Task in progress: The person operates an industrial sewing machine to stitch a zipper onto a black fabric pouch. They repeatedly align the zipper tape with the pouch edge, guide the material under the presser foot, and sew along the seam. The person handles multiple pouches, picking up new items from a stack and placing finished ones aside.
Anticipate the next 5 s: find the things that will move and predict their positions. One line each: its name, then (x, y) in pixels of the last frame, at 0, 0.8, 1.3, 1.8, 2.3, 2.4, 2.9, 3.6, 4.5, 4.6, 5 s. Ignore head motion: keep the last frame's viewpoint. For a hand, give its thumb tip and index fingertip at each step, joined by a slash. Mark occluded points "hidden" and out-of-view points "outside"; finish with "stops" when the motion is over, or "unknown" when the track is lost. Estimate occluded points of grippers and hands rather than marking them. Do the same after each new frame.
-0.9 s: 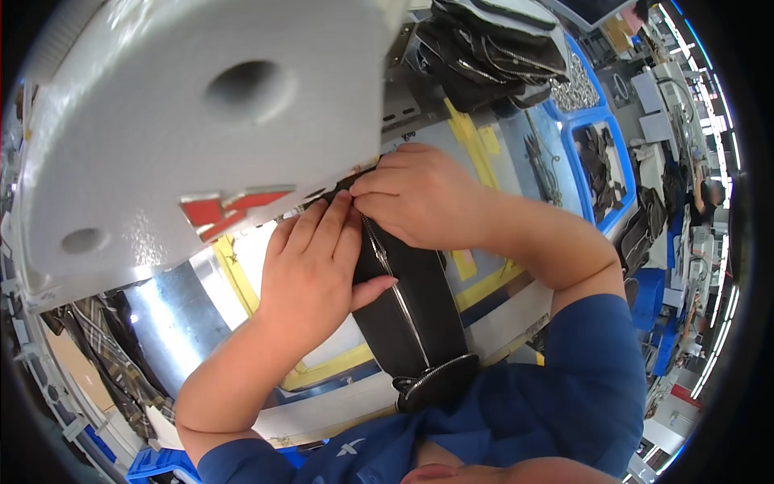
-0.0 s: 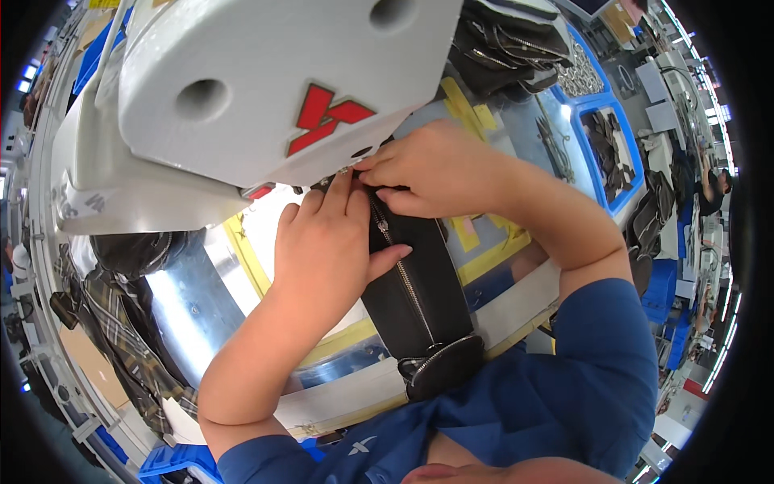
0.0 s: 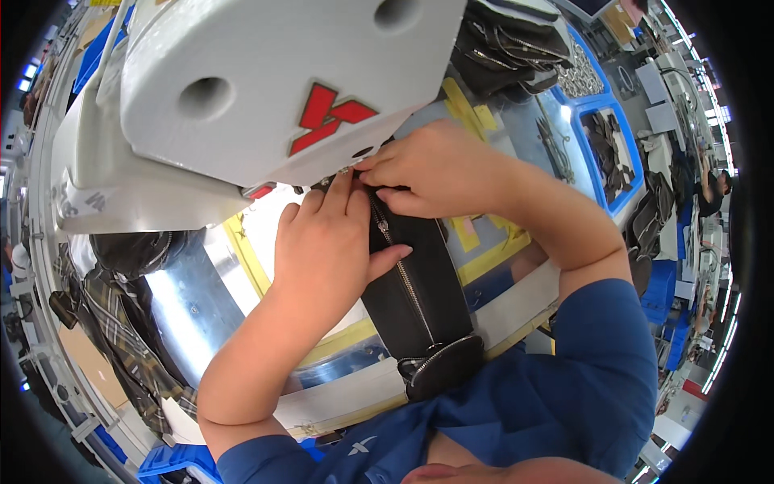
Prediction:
black zippered pouch: (409, 288) (404, 287) (399, 280) (417, 268) (426, 273) (423, 267) (429, 271) stops
left hand: (394, 253)/(353, 188) (394, 259)/(352, 196) (384, 259)/(348, 191) (393, 249)/(370, 187) (401, 248)/(390, 202) (401, 250)/(390, 206) (406, 249)/(395, 191) (408, 255)/(388, 185) (408, 255)/(385, 183) (406, 257)/(384, 184) (394, 252)/(375, 186)
right hand: (389, 195)/(373, 178) (389, 204)/(368, 181) (381, 214)/(361, 188) (568, 34)/(563, 37) (568, 63)/(570, 61) (583, 42)/(587, 39) (409, 174)/(396, 166) (395, 171)/(399, 163) (412, 185)/(393, 163) (411, 184)/(392, 163) (405, 183)/(391, 167)

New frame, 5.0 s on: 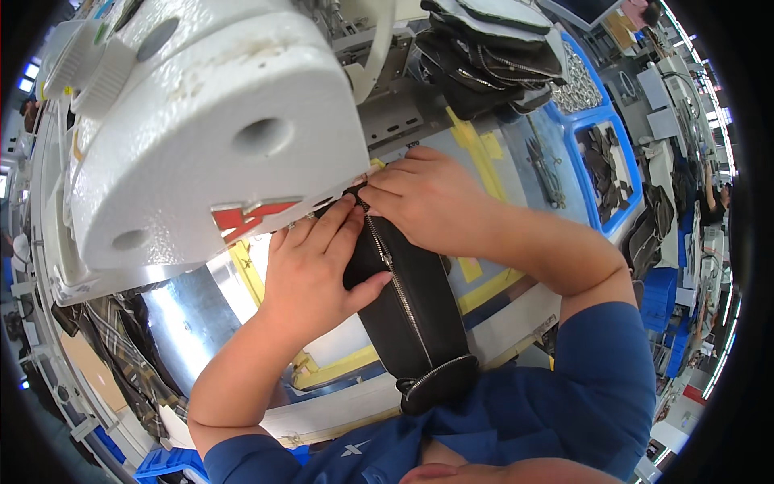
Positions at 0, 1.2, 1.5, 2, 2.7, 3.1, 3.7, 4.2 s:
black zippered pouch: (405, 302) (383, 312) stops
left hand: (376, 279)/(356, 216) (359, 271)/(326, 215) (370, 279)/(330, 212) (380, 286)/(324, 209) (385, 311)/(322, 213) (375, 302)/(318, 205) (376, 304)/(324, 204) (372, 296)/(323, 203)
right hand: (387, 212)/(373, 195) (362, 216)/(351, 204) (359, 229)/(353, 200) (358, 256)/(348, 196) (356, 264)/(346, 197) (357, 262)/(346, 194) (355, 263)/(346, 195) (357, 272)/(358, 225)

